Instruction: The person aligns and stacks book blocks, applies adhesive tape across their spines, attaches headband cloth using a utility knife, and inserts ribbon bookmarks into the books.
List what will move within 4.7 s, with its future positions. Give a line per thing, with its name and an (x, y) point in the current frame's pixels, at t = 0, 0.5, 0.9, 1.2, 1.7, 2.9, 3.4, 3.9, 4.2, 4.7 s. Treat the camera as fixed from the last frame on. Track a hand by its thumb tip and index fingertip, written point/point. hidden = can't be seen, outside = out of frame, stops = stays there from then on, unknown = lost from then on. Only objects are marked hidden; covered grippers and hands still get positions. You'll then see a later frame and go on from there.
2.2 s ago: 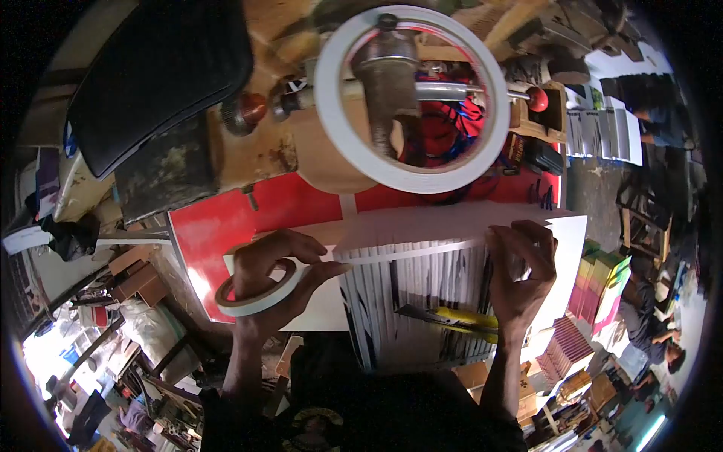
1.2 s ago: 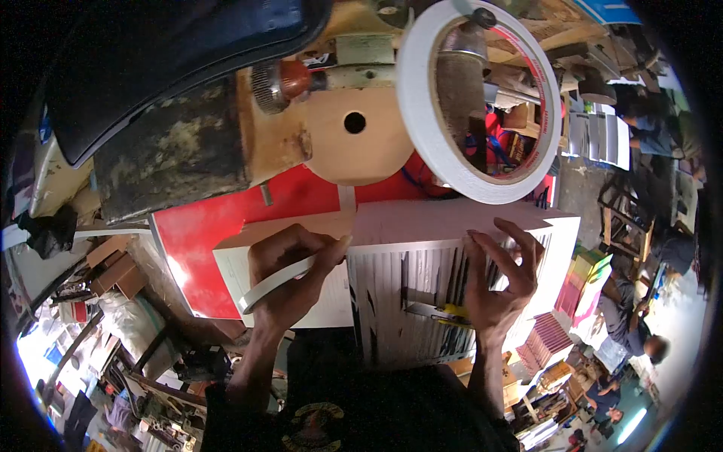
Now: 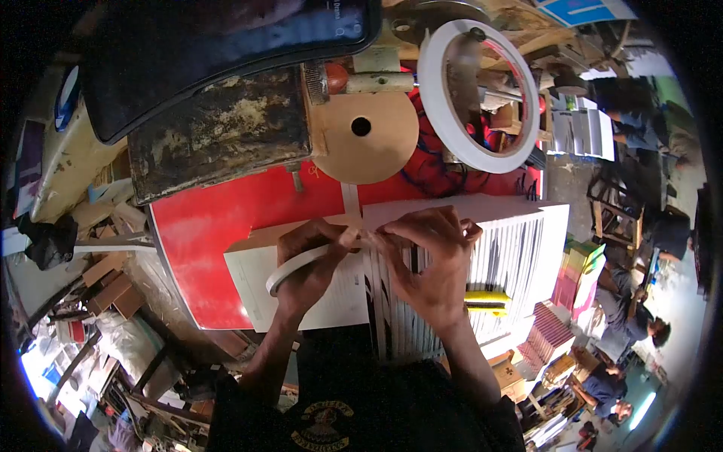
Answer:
small white tape roll: (300, 268) (277, 246) (296, 253) (289, 238) (280, 251) (268, 301) (276, 293) (285, 284) stops
yellow utility knife: (480, 303) (480, 303) (453, 298) (458, 295) (386, 318) (457, 327) stops
brown wooden block: hidden hidden hidden hidden (240, 160) (240, 160) (240, 160) (243, 154) (230, 249) (597, 268)
left hand: (351, 236)/(345, 242) (322, 223)/(326, 217) (348, 256)/(344, 243) (345, 220)/(330, 228) (333, 254)/(332, 252) (303, 338)/(289, 318) (345, 310)/(333, 259) (243, 167)/(222, 139) (242, 271)/(214, 247) (509, 315)/(537, 294)
right hand: (393, 239)/(393, 227) (378, 265)/(388, 236) (459, 331)/(476, 298) (464, 323)/(472, 303) (397, 357)/(387, 331) (456, 336)/(471, 309) (566, 200)/(572, 182) (469, 283)/(478, 243) (419, 364)/(436, 334) (591, 274)/(627, 254)

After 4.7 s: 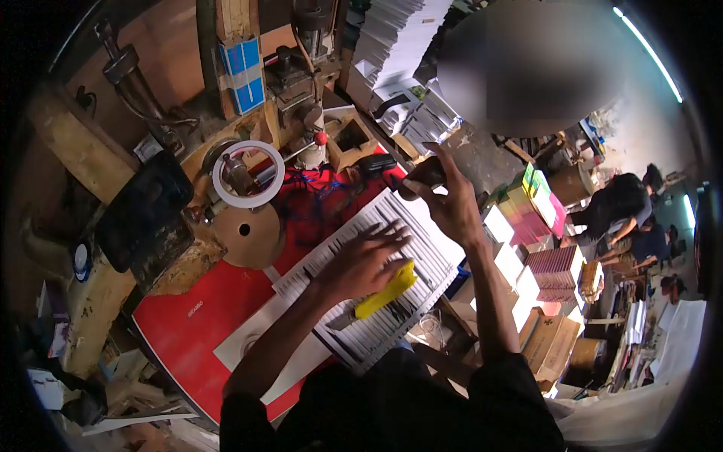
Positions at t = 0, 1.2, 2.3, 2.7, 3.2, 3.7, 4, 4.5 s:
brown wooden block: (423, 179) (394, 168) (315, 227) (293, 264) (264, 288) (296, 270) (378, 362) (369, 380)
left hand: (398, 265)/(406, 236) (415, 266)/(406, 240) (303, 314)/(277, 305) (309, 316)/(280, 305) (307, 316)/(275, 303) (311, 319)/(278, 305) (339, 348)/(305, 303) (344, 350)/(308, 302)
right hand: (411, 186)/(425, 148) (383, 182)/(395, 149) (313, 243)/(317, 200) (300, 275)/(281, 247) (271, 302)/(253, 264) (308, 275)/(313, 231) (380, 376)/(382, 343) (363, 392)/(365, 375)

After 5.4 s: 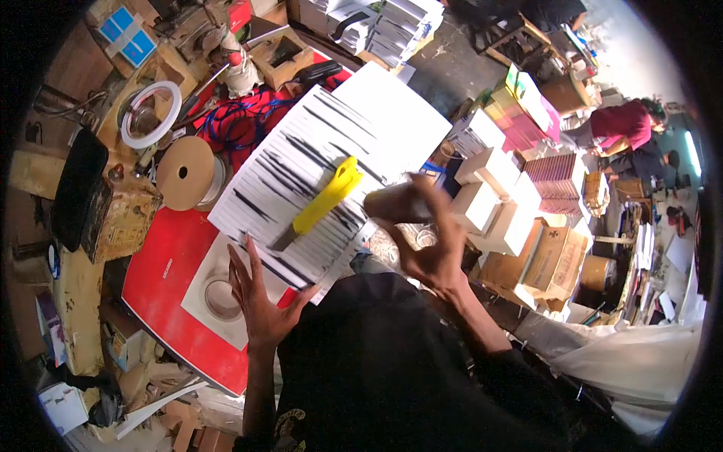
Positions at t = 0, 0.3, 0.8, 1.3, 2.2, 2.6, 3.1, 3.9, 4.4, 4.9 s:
brown wooden block: (399, 203) (444, 159) (454, 120) (398, 107) (395, 115) stops
cardboard spool of headband cloth: (190, 174) (190, 174) (190, 174) (190, 174) (190, 174) (190, 174) (192, 175) (159, 276) (171, 242) (157, 267)
white headband cloth strip: hidden hidden hidden hidden hidden hidden hidden (127, 281) (132, 257) (163, 403)
left hand: (312, 290)/(245, 240) (317, 287)/(247, 238) (319, 289)/(246, 238) (263, 271)/(204, 245) (211, 226)/(203, 214) (199, 232)/(204, 219) (184, 192)/(186, 194) (143, 342)/(145, 338) (138, 270)/(130, 281) (174, 398)/(167, 392)
right hand: (386, 237)/(405, 181) (426, 173)/(463, 135) (437, 134)/(475, 101) (408, 123)/(408, 95) (258, 205)/(240, 193) (214, 216)/(190, 220) (382, 55)/(379, 48) (211, 263)/(190, 255) (222, 334)/(206, 327) (170, 342)/(145, 339)

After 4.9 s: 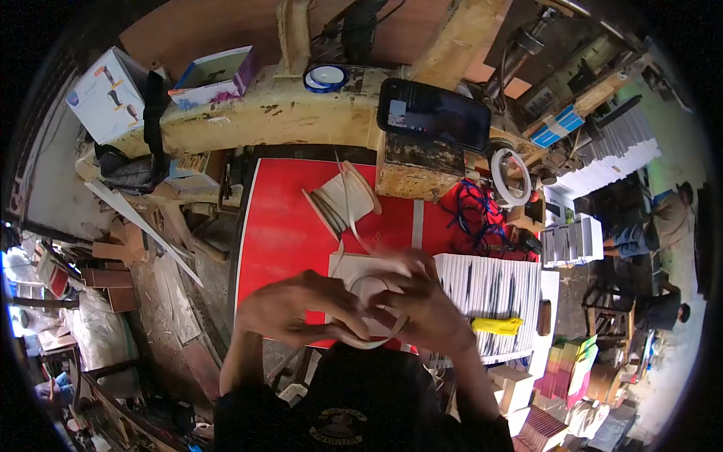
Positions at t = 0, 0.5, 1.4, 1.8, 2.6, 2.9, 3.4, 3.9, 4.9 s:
white headband cloth strip: (367, 341) (449, 260) (517, 309) (508, 319) (521, 329) (518, 326) (501, 324) (492, 331) (494, 354)
left hand: (337, 333)/(351, 327) (230, 221)/(227, 207) (448, 293)/(454, 291) (467, 322)/(483, 296) (491, 336)/(499, 327) (488, 322)/(499, 307) (482, 334)/(490, 320) (472, 338)/(485, 326) (469, 360)/(483, 353)
right hand: (388, 299)/(382, 274) (559, 309)/(553, 292) (554, 328)/(560, 317) (532, 313)/(543, 287) (539, 330)/(537, 310) (538, 324)/(540, 312) (508, 329)/(531, 315) (498, 338)/(522, 321) (505, 360)/(532, 343)

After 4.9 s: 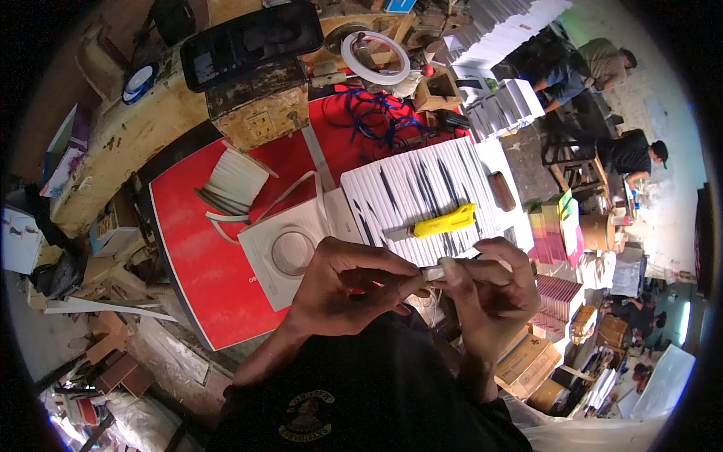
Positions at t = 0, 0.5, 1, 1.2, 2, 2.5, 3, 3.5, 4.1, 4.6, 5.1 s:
white headband cloth strip: (432, 272) (447, 253) (423, 292) (419, 251) (429, 169) (365, 163) (354, 172) (355, 172) (363, 168) (362, 167) (377, 161)
left hand: (404, 289)/(417, 274) (354, 254)/(349, 250) (405, 292)/(414, 254) (403, 274)/(416, 241) (414, 180)/(411, 165) (358, 188)/(338, 162) (362, 192)/(347, 170) (358, 186)/(346, 171) (347, 179)/(347, 170) (347, 182)/(345, 171) (356, 180)/(358, 162)
right hand: (451, 273)/(479, 238) (555, 272)/(572, 251) (452, 305)/(476, 258) (478, 303)/(476, 185) (452, 170)/(432, 150) (376, 152)/(379, 155) (363, 161)/(367, 165) (363, 162)/(367, 164) (383, 159)/(378, 153) (382, 157)/(375, 152) (400, 158)/(391, 149)

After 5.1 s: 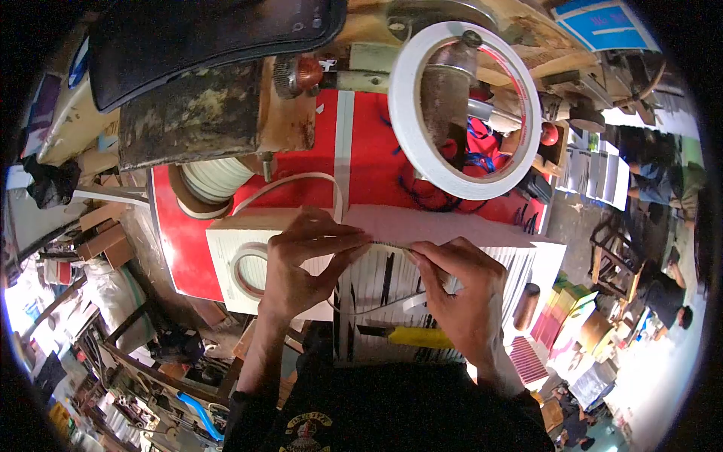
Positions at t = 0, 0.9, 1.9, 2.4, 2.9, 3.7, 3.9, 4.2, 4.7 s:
white headband cloth strip: (391, 246) (419, 245) (448, 244) (469, 245) (479, 248) (490, 249) (495, 254) (502, 249) (506, 247)
left hand: (353, 250)/(365, 235) (387, 250)/(398, 235) (421, 246)/(435, 237) (439, 246)/(455, 237) (446, 249)/(462, 239) (461, 252)/(476, 240) (466, 251)/(483, 240) (466, 251)/(483, 240) (480, 251)/(493, 241)
right hand: (424, 263)/(420, 244) (452, 263)/(445, 245) (470, 261)/(468, 246) (491, 260)/(490, 245) (501, 258)/(502, 245) (508, 263)/(511, 251) (515, 268)/(521, 257) (519, 258)/(528, 255) (519, 252)/(529, 251)

